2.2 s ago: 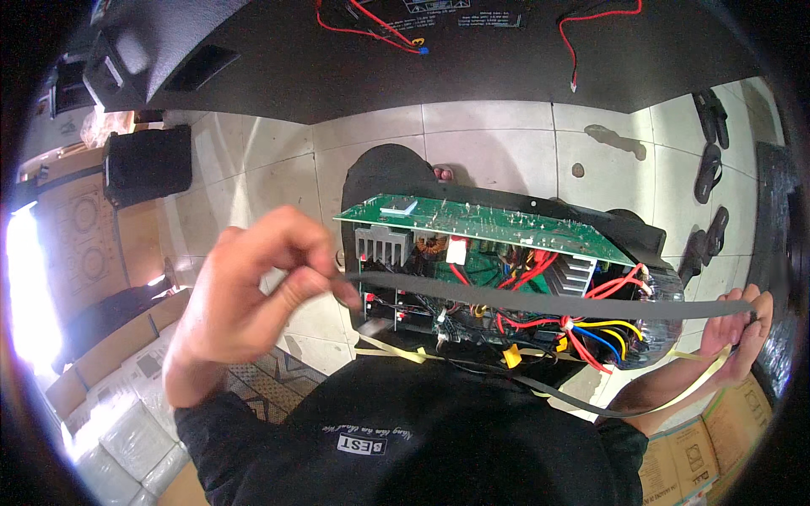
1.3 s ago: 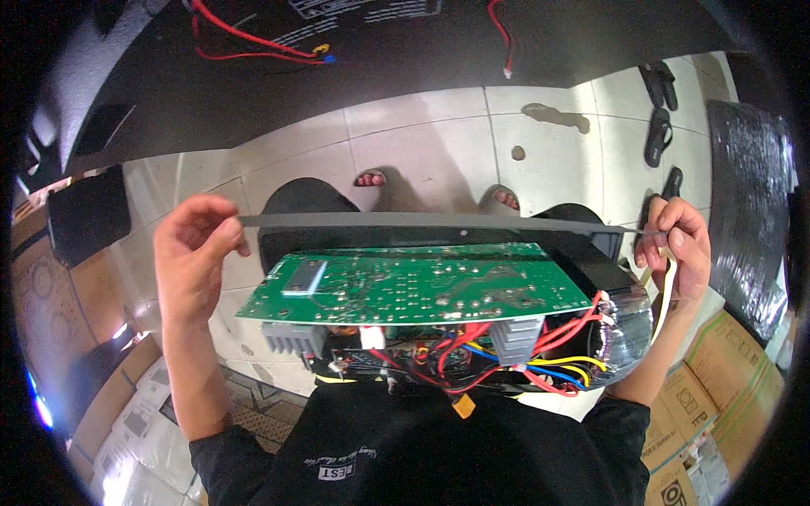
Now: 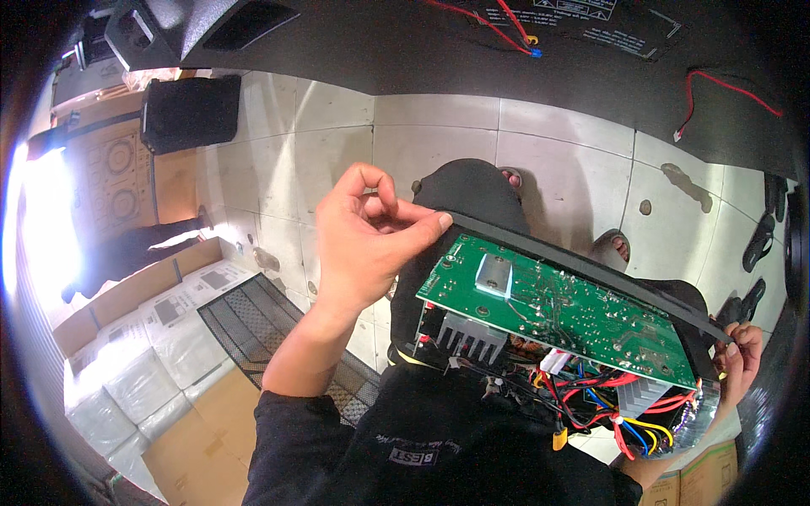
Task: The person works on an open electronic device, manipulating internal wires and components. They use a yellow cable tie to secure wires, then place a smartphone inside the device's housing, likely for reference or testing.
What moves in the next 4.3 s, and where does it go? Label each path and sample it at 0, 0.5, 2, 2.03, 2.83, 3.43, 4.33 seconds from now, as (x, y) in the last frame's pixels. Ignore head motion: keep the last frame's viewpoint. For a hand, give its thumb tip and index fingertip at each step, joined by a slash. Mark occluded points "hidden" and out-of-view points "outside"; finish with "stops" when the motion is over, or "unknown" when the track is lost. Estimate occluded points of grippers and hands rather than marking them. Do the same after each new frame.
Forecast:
open amplifier module with green circuit boards: (557, 335) (557, 335) (579, 360) (579, 359) (591, 367) (584, 370) (578, 344)
black foam tape with yellow backing: (592, 268) (596, 274) (664, 313) (664, 313) (710, 333) (715, 331) (708, 396)
left hand: (440, 220)/(390, 203) (436, 223)/(397, 200) (560, 270)/(579, 265) (566, 273)/(588, 268) (690, 331)/(685, 323) (708, 329)/(694, 324) (710, 314)/(694, 299)
right hand: (731, 350)/(739, 343) (733, 358)/(742, 350) (715, 343)/(728, 343) (714, 343)/(728, 342) (715, 343)/(726, 339) (715, 337)/(719, 323) (716, 393)/(722, 375)

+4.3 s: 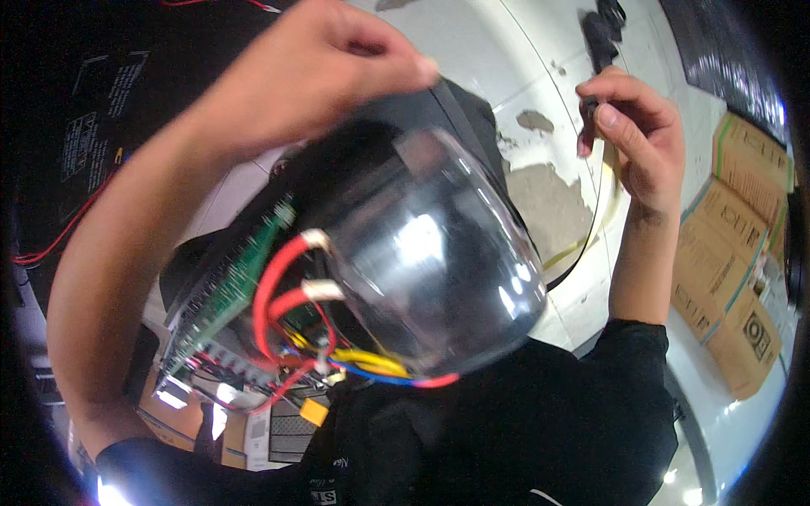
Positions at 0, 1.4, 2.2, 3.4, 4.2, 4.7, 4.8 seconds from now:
open amplifier module with green circuit boards: (361, 259) (271, 352) stops
black foam tape with yellow backing: (592, 133) (464, 502) (464, 502) (464, 502) (425, 414) (405, 334) (405, 334)
smartphone: hidden hidden (561, 299) (446, 440) (517, 346) (488, 440) (450, 470)
left hand: (423, 77)/(410, 86) (398, 399)/(376, 396) (428, 407)/(416, 405) (353, 472)/(469, 418) (357, 452)/(425, 410) (367, 486)/(360, 484) (353, 501)/(347, 490)
right hand: (596, 118)/(577, 92) (512, 275)/(504, 271) (591, 314)/(596, 303) (451, 433)/(511, 416) (571, 346)/(527, 327) (578, 429)/(531, 426) (557, 460)/(495, 466)

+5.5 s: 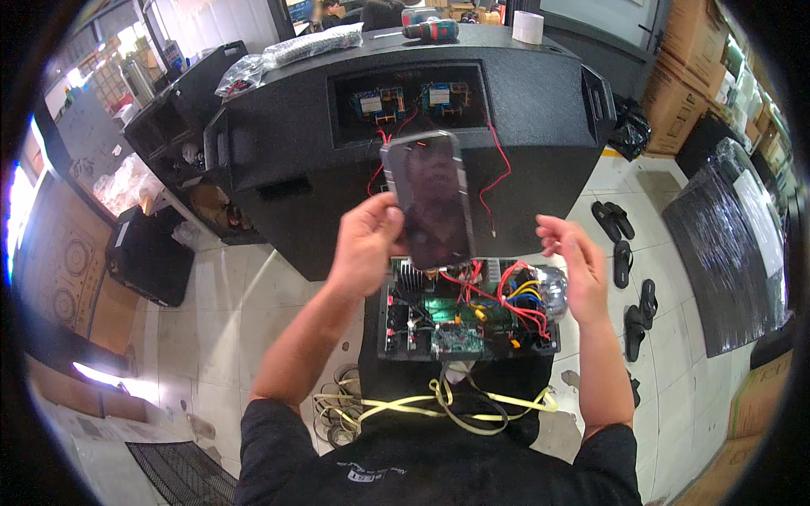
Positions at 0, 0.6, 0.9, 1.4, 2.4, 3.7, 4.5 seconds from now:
smartphone: (428, 200) (391, 95) (404, 92) (426, 92) (408, 103) (398, 106) (393, 109)
left hand: (396, 204)/(412, 198) (372, 98)/(380, 94) (388, 93)/(394, 90) (410, 98)/(411, 94) (390, 104)/(392, 105) (379, 107)/(370, 106) (362, 184)/(358, 166)
right hand: (563, 236)/(539, 225) (483, 117)/(474, 113) (428, 101)/(431, 87) (443, 87)/(440, 85) (423, 96)/(422, 91) (415, 94)/(424, 93) (519, 138)/(514, 130)

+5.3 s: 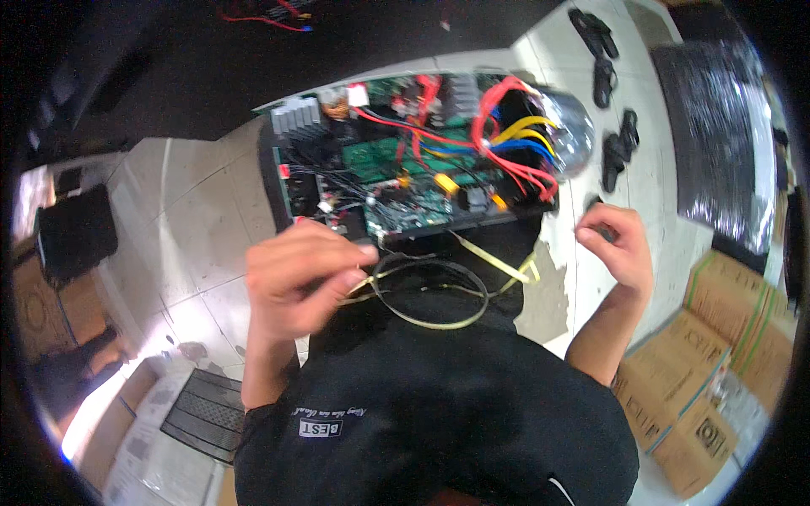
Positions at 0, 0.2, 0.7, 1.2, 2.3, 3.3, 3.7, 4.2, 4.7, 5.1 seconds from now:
black foam tape with yellow backing: (430, 288) (446, 290) (440, 289) (419, 301) (334, 320) (289, 256) (311, 268) (289, 228) (266, 142) (299, 146)
left hand: (358, 265)/(363, 251) (409, 287)/(408, 264) (395, 281)/(372, 256) (385, 307)/(385, 275) (306, 486)/(293, 493) (198, 346)/(156, 330) (212, 357)/(175, 362) (190, 349)/(166, 354) (212, 261)/(200, 249) (287, 238)/(282, 227)
right hand: (582, 232)/(582, 230) (536, 276)/(536, 259) (490, 341)/(485, 333) (466, 350)/(448, 331) (359, 326)/(349, 320) (353, 333)/(326, 322) (371, 296)/(371, 280) (346, 199)/(376, 171) (239, 86)/(263, 54) (249, 74)/(248, 63)

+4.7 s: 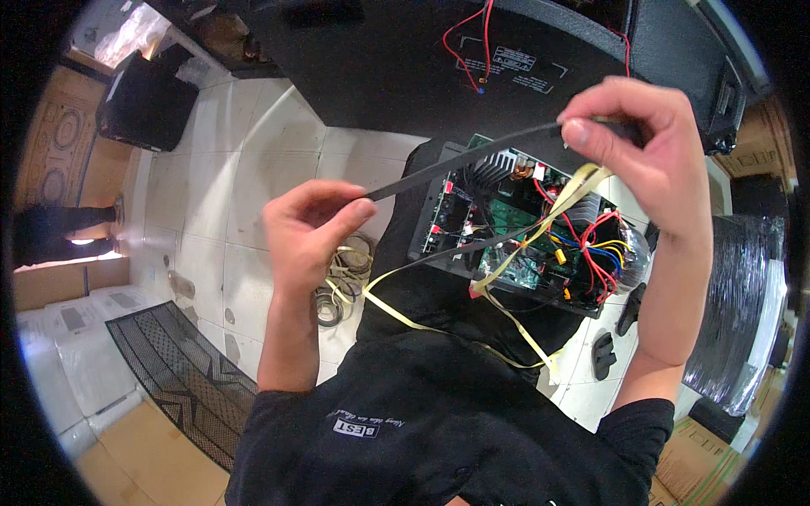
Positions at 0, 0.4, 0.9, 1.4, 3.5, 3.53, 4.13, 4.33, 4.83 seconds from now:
open amplifier module with green circuit boards: (525, 230) (525, 230) (525, 230) (525, 230) (508, 226) (508, 225) (511, 225) stops
black foam tape with yellow backing: (462, 157) (449, 166) (436, 163) (421, 157) (441, 193) stops
left hand: (366, 208)/(358, 192) (410, 235)/(407, 225) (403, 240)/(401, 230) (389, 231)/(389, 219) (413, 258)/(411, 223) (413, 258)/(414, 222) (409, 262)/(433, 223) (410, 262)/(436, 217) (411, 257)/(443, 164)
right hand: (565, 133)/(569, 125) (498, 109)/(497, 101) (463, 115)/(459, 110) (449, 107)/(448, 106) (466, 136)/(474, 130) (464, 136)/(472, 129) (457, 144)/(464, 137) stops

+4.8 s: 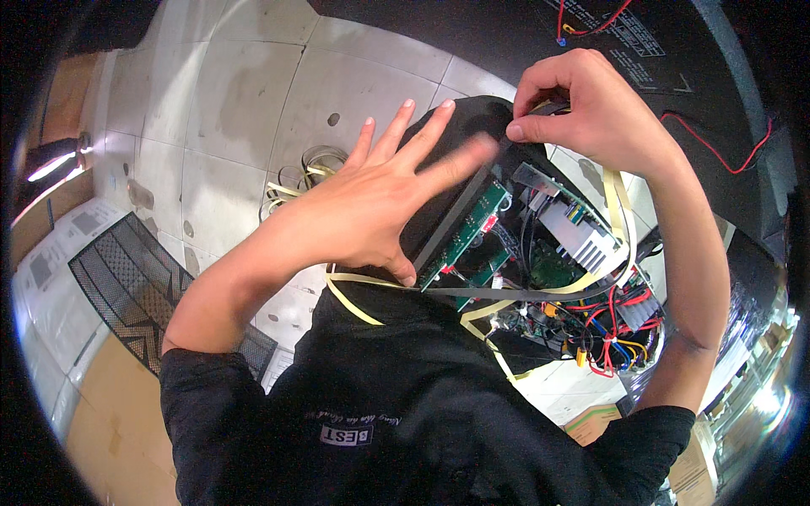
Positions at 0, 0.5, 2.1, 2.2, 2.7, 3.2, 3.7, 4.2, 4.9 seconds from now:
open amplifier module with green circuit boards: (544, 259) (567, 279) (572, 289) (574, 287) (559, 275) (559, 275) (565, 272) (553, 255) (548, 259)
black foam tape with yellow backing: (466, 202) (476, 186) (544, 229) (547, 223) (619, 366) (513, 404) (512, 379) (354, 322) (375, 307)
left hand: (400, 258)/(486, 148) (396, 279)/(490, 158) (393, 273)/(485, 149) (395, 276)/(483, 146) (391, 262)/(495, 139) (379, 238)/(472, 116) (394, 240)/(494, 121) (393, 230)/(503, 114) (378, 219)/(491, 112)
right hand: (518, 134)/(525, 116) (498, 143)/(491, 134) (498, 132)/(497, 124) (512, 116)/(510, 111) (714, 359)/(728, 368) (599, 483)/(612, 484) (603, 419)/(611, 419) (257, 379)/(249, 369) (436, 333)/(443, 326)

